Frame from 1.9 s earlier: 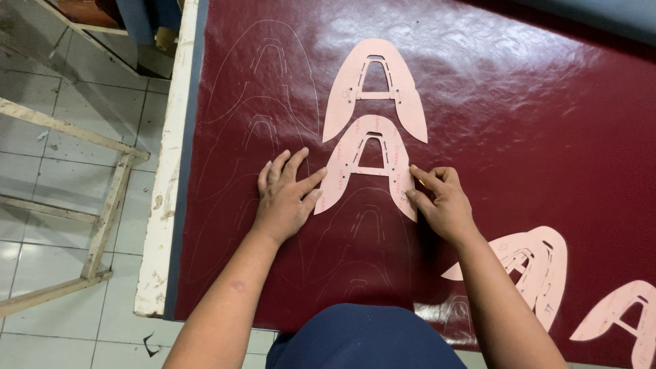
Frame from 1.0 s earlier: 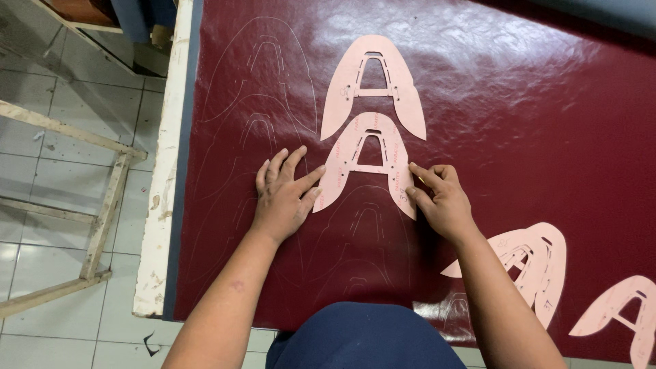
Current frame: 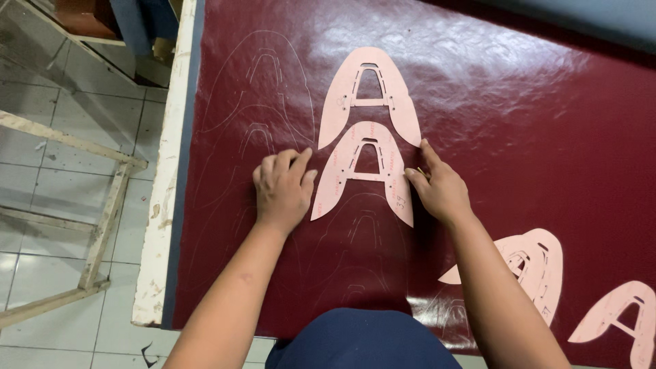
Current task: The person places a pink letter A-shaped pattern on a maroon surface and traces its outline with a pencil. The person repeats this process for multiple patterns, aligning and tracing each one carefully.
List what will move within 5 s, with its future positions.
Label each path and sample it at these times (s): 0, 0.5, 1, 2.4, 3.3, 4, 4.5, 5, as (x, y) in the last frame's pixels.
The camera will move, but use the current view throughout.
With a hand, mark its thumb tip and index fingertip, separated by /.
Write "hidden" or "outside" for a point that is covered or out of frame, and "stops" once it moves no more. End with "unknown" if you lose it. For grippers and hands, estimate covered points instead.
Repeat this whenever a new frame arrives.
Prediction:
left hand: (313, 173)/(308, 152) (318, 158)/(321, 141) (318, 159)/(322, 142) (315, 191)/(323, 178) (325, 205)/(324, 177) stops
right hand: (408, 172)/(426, 139) (407, 173)/(422, 143) (408, 175)/(423, 144) (404, 201)/(407, 171) (409, 197)/(409, 171) stops

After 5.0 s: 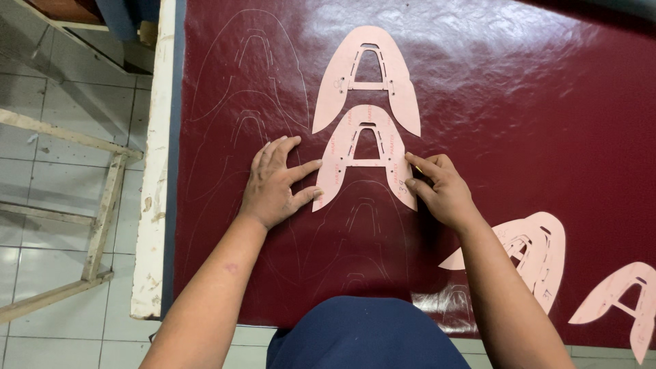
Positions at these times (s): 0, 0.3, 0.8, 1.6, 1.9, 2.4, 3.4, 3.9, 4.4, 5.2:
thin yellow pencil: (417, 169) (418, 169) hidden hidden hidden hidden (425, 213) (406, 167) (406, 165) (368, 124)
left hand: (321, 193)/(319, 166) (321, 193)/(320, 165) (391, 215)/(395, 180) (389, 205)/(399, 179) (399, 204)/(399, 170) (396, 219)/(401, 179) (399, 222)/(392, 170) (395, 223)/(376, 172) stops
right hand: (408, 183)/(407, 155) (407, 183)/(406, 156) (408, 183)/(407, 156) (306, 201)/(311, 196) (319, 178)/(315, 176) (374, 103)/(376, 104) (427, 215)/(429, 209) (396, 169)/(400, 164) (395, 166)/(396, 163) (367, 124)/(371, 121)

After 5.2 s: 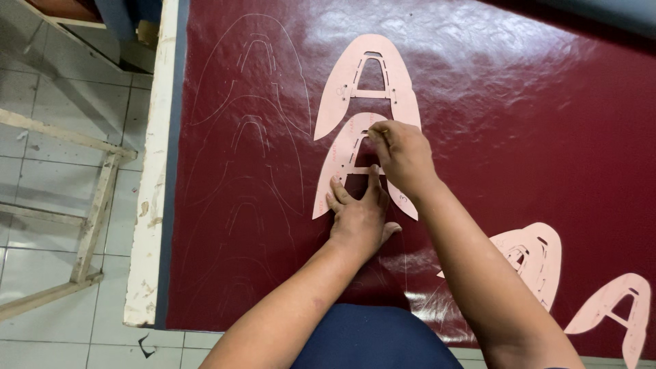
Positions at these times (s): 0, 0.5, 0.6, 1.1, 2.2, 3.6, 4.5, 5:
thin yellow pencil: (372, 133) (366, 167) (363, 171) hidden (396, 173) hidden (369, 139) (380, 129)
left hand: (397, 230)/(380, 179) (395, 229)/(384, 176) (395, 230)/(384, 177) (381, 231)/(377, 188) (328, 182)/(341, 170) (327, 185)/(340, 171) (339, 184)/(345, 168) (336, 185)/(352, 156)
right hand: (371, 133)/(374, 131) (365, 168)/(366, 165) (363, 171)/(365, 168) (343, 191)/(345, 184) (396, 177)/(394, 171) (363, 185)/(362, 179) (368, 141)/(368, 136) (376, 125)/(376, 124)

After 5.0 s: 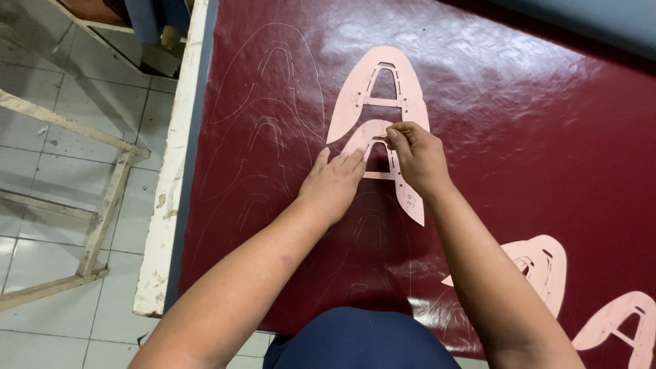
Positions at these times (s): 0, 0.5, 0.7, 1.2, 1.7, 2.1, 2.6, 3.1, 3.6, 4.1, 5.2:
pink A-shaped pattern: (378, 175) (377, 175) (378, 175) (377, 175) (377, 175) (378, 175) (378, 175) (376, 174) (377, 175) (378, 234) (225, 199)
thin yellow pencil: (392, 134) (399, 141) (402, 143) (408, 155) (416, 170) (419, 177) (412, 179) (362, 174) (367, 180) (432, 240) (422, 237)
left hand: (347, 186)/(363, 159) (349, 184)/(363, 160) (350, 182)/(365, 161) (354, 185)/(374, 178) (352, 186)/(375, 178) (352, 184)/(373, 174) (337, 180)/(360, 158) (338, 193)/(358, 154) (334, 193)/(351, 163) (338, 251)/(336, 219) (233, 240)/(228, 222)
right hand: (389, 129)/(388, 129) (397, 136)/(399, 134) (403, 136)/(404, 135) (407, 152)/(408, 150) (414, 167)/(415, 165) (418, 178)/(419, 175) (407, 182)/(409, 177) (365, 176)/(366, 170) (377, 182)/(376, 177) (411, 243)/(421, 235) (416, 235)/(411, 231)

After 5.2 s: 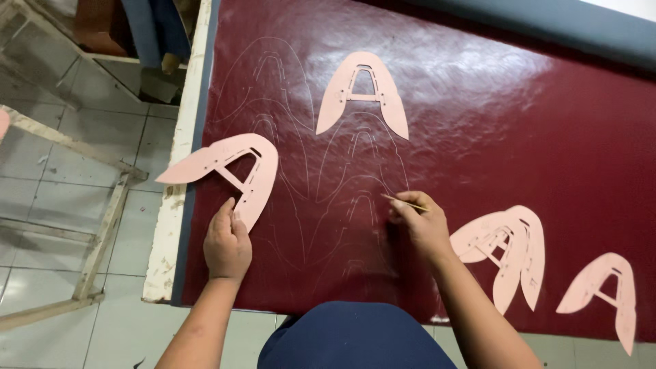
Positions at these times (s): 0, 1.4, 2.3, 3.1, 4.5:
pink A-shaped pattern: (230, 178) (231, 170) (236, 168) (348, 105) (362, 90)
pink A-shaped pattern: (363, 97) (363, 97) (362, 98) (487, 112) (487, 112)
thin yellow pencil: (407, 203) (388, 118) (401, 107) (398, 143) (415, 116)
left hand: (238, 215)/(233, 199) (240, 213)/(235, 194) (255, 211)/(239, 190) (366, 139)/(363, 124) (319, 122)/(320, 111)
right hand: (401, 201)/(397, 199) (375, 114)/(379, 114) (380, 114)/(406, 100) (391, 142)/(390, 138) (402, 120)/(404, 108)

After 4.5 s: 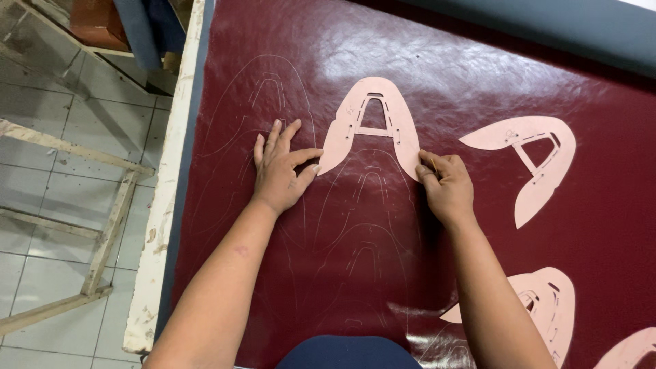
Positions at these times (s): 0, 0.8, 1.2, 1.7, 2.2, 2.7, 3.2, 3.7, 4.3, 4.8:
thin yellow pencil: (435, 165) (433, 165) (433, 165) (433, 165) (428, 164) (424, 154) (317, 147) (314, 146) (370, 133) (417, 122)
left hand: (318, 170)/(321, 156) (306, 165)/(321, 157) (317, 167)/(321, 158) (320, 171)/(321, 158) (322, 167)/(336, 160) (391, 189)/(392, 145) (388, 197)/(387, 158) (389, 193)/(384, 155) (391, 191)/(392, 151) (390, 193)/(393, 149)
right hand: (419, 168)/(422, 153) (420, 167)/(422, 151) (419, 167)/(421, 151) (420, 167)/(422, 151) (418, 167)/(419, 154) (417, 156)/(421, 151) (314, 144)/(322, 149) (312, 146)/(317, 148) (354, 60)/(361, 61) (419, 113)/(423, 115)

